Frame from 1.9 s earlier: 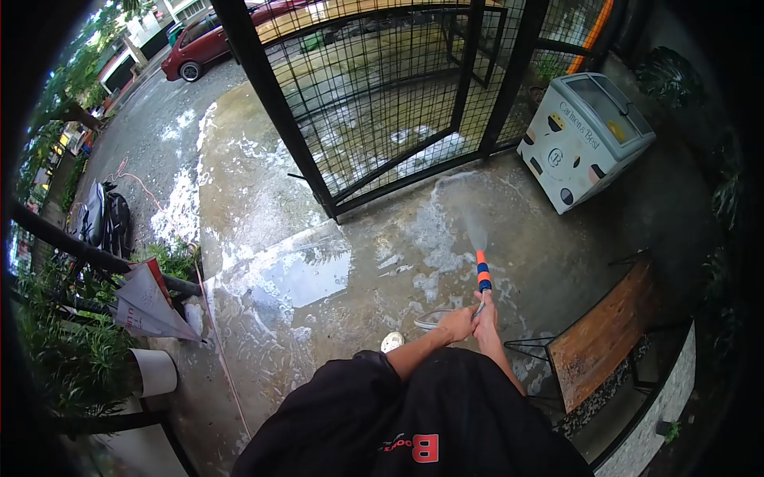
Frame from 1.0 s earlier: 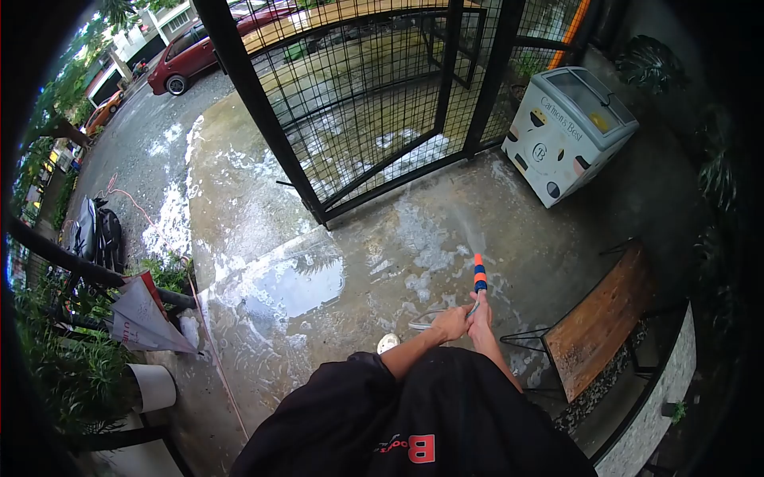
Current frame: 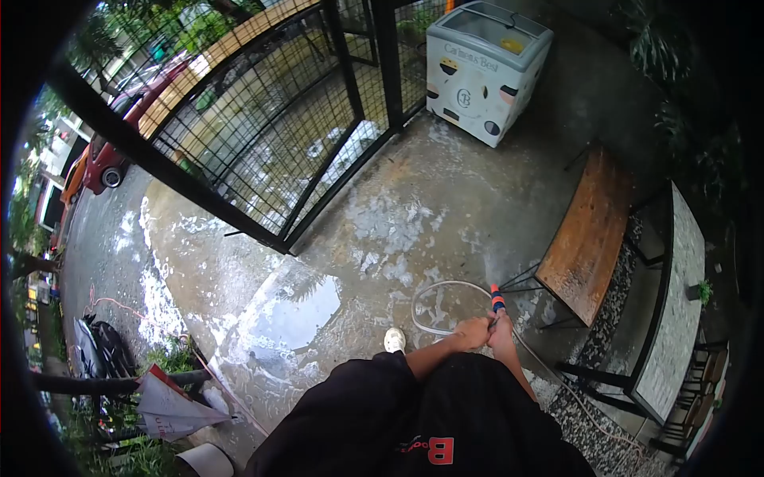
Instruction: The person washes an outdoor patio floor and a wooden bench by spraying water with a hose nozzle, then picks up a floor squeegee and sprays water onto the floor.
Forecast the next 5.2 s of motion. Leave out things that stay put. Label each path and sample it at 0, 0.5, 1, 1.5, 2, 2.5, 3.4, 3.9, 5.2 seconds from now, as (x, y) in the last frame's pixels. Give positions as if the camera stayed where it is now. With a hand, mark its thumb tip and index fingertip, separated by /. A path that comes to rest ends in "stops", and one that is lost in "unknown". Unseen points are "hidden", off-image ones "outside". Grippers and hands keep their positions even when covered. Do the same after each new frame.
hose with orange and blue spray nozzle: (498, 301) (430, 276) (395, 268) (388, 256) (395, 247) (377, 263) (364, 340) (418, 389) outside
left hand: (494, 330)/(488, 327) (437, 310)/(434, 305) (409, 303)/(405, 296) (400, 299)/(398, 291) (393, 300)/(392, 287) (390, 305)/(388, 297) (391, 379)/(386, 371) (421, 433)/(417, 420) outside
right hand: (500, 307)/(487, 310) (448, 285)/(439, 290) (410, 275)/(404, 284) (404, 270)/(396, 278) (407, 267)/(399, 270) (394, 276)/(389, 285) (385, 345)/(379, 352) (422, 398)/(414, 402) outside

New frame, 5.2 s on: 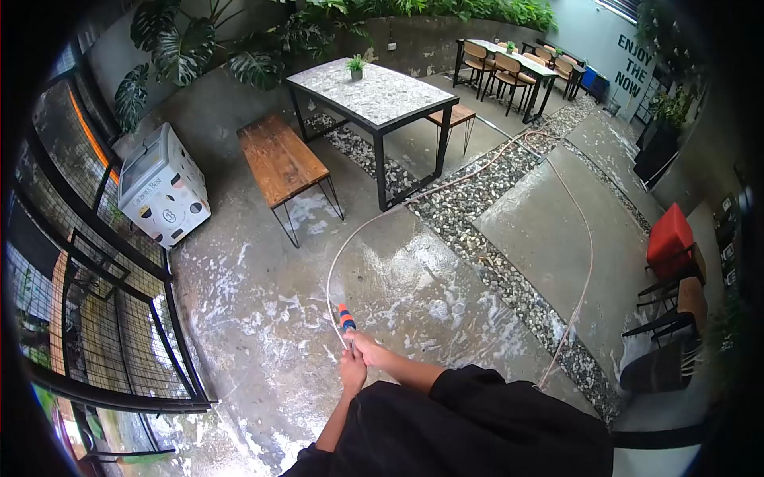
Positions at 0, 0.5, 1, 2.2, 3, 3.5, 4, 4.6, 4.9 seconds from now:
hose with orange and blue spray nozzle: (346, 320) (412, 347) (440, 357) (408, 370) (396, 384) (424, 368) (453, 361) (488, 360) (496, 358)
left hand: (355, 346)/(357, 351) (435, 383)/(428, 382) (459, 393)/(451, 392) (435, 413)/(424, 407) (428, 418)/(418, 411) (447, 410)/(437, 406) (465, 403)/(458, 398) (493, 396)/(485, 396) (498, 395)/(492, 396)
right hand: (343, 334)/(345, 335) (416, 371)/(417, 369) (441, 391)/(438, 378) (417, 405)/(410, 388) (409, 412)/(404, 395) (430, 405)/(424, 387) (448, 393)/(445, 376) (477, 385)/(474, 374) (482, 384)/(480, 372)

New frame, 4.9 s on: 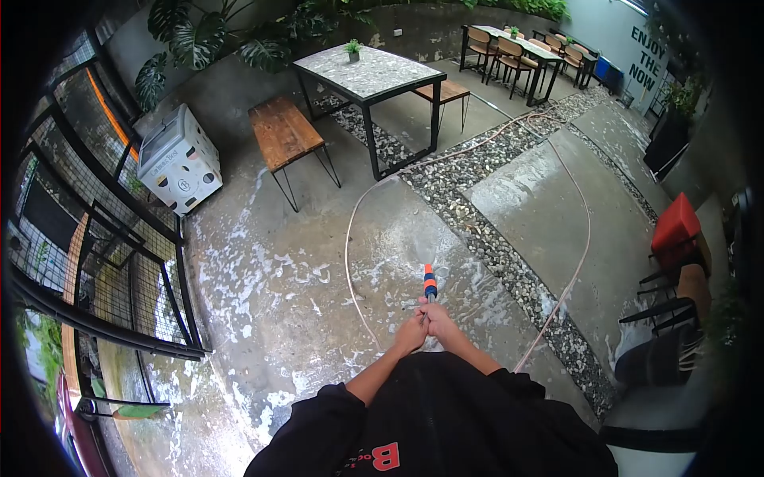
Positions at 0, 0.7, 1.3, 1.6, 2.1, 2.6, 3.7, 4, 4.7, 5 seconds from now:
hose with orange and blue spray nozzle: (430, 281) (439, 281) (431, 283) (428, 285) (432, 287) (416, 283) (318, 319) (289, 353) (354, 306) (457, 320)
left hand: (427, 318)/(425, 322) (432, 318)/(431, 320) (424, 319)/(422, 324) (421, 321)/(421, 325) (423, 323)/(421, 326) (407, 324)/(407, 323) (339, 346)/(338, 350) (321, 370)/(324, 375) (362, 340)/(360, 338) (433, 355)/(433, 355)
right hand: (418, 309)/(419, 299) (422, 300)/(424, 300) (413, 308)/(416, 299) (412, 304)/(414, 301) (415, 302)/(414, 304) (396, 306)/(397, 303) (328, 346)/(323, 337) (313, 374)/(307, 366) (348, 328)/(351, 332) (438, 327)/(436, 333)

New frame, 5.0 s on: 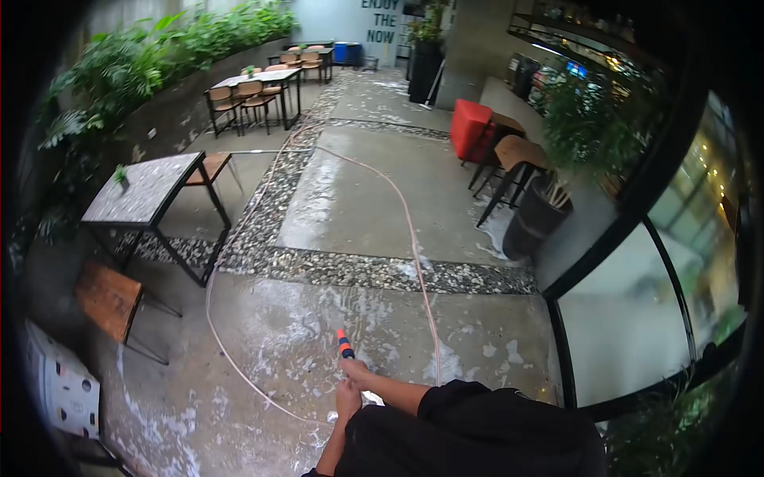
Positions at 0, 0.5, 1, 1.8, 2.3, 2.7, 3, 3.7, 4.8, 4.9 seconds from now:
hose with orange and blue spray nozzle: (345, 345) (334, 362) (386, 326) (437, 308) (453, 321) (454, 316) (464, 317) (463, 320) (432, 323) (425, 324)
left hand: (354, 383)/(355, 383) (366, 383)/(364, 385) (409, 346)/(404, 350) (446, 332)/(442, 339) (458, 346)/(453, 352) (465, 349)/(457, 350) (471, 351)/(466, 350) (468, 354)/(464, 353) (450, 356)/(445, 358) (446, 357)/(440, 359)
right hand: (338, 361)/(342, 367) (350, 389)/(350, 390) (387, 350)/(387, 348) (429, 325)/(431, 327) (445, 335)/(447, 337) (447, 337)/(447, 339) (457, 335)/(456, 339) (455, 338)/(455, 341) (432, 346)/(434, 347) (427, 347)/(428, 348)

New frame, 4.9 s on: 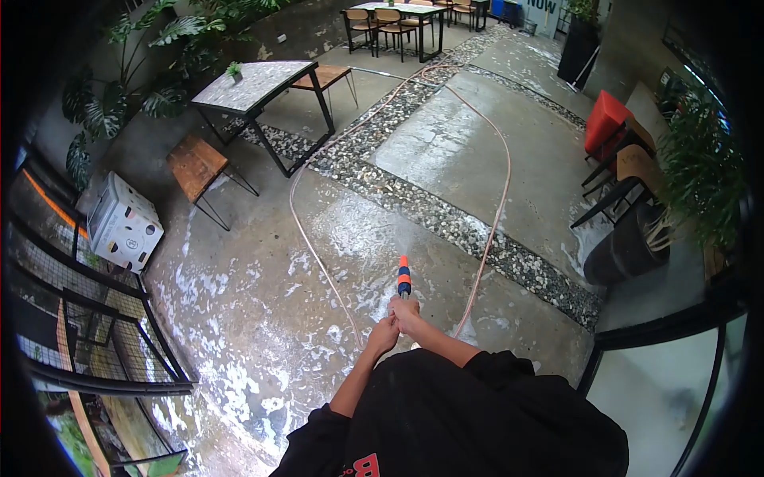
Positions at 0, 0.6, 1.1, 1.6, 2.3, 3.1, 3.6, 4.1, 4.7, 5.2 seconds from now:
hose with orange and blue spray nozzle: (403, 277) (385, 270) (392, 261) (418, 271) (402, 291) (493, 311) (551, 321) (572, 328) (570, 332) (577, 349)
left hand: (399, 321)/(398, 320) (386, 314)/(385, 313) (394, 309)/(390, 308) (408, 314)/(406, 310) (393, 342)/(392, 338) (474, 354)/(467, 349) (529, 356)/(522, 350) (548, 357)/(540, 351) (539, 359)/(534, 352) (547, 366)/(542, 362)
right hand: (392, 300)/(394, 302) (377, 297)/(378, 295) (383, 294)/(384, 288) (403, 292)/(404, 293) (387, 318)/(391, 316) (469, 331)/(473, 332) (530, 337)/(533, 339) (552, 338)/(553, 341) (547, 340)/(550, 342) (551, 349)/(554, 352)

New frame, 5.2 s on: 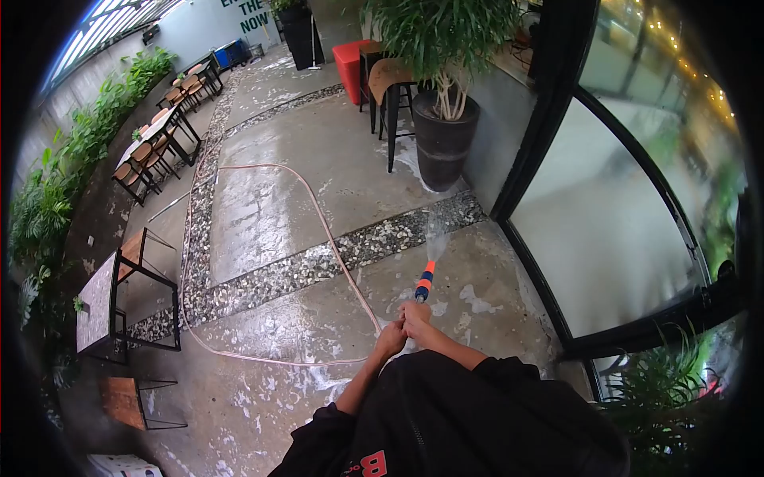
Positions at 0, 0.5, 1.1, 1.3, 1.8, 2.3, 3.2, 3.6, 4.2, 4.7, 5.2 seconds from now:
hose with orange and blue spray nozzle: (426, 281) (441, 284) (388, 298) (368, 307) (319, 339) (307, 346) (316, 329) (317, 331) (321, 323) (323, 325) (315, 328)
left hand: (410, 325)/(408, 322) (420, 326)/(419, 324) (386, 339)/(385, 339) (372, 345)/(372, 347) (336, 373)/(336, 369) (331, 378)/(331, 375) (335, 366)/(335, 364) stops
right hand: (403, 307)/(408, 306) (416, 306)/(419, 307) (375, 324)/(380, 323) (359, 333)/(364, 331) (324, 364)/(325, 361) (317, 371)/(318, 370) (325, 356)/(326, 356) stops

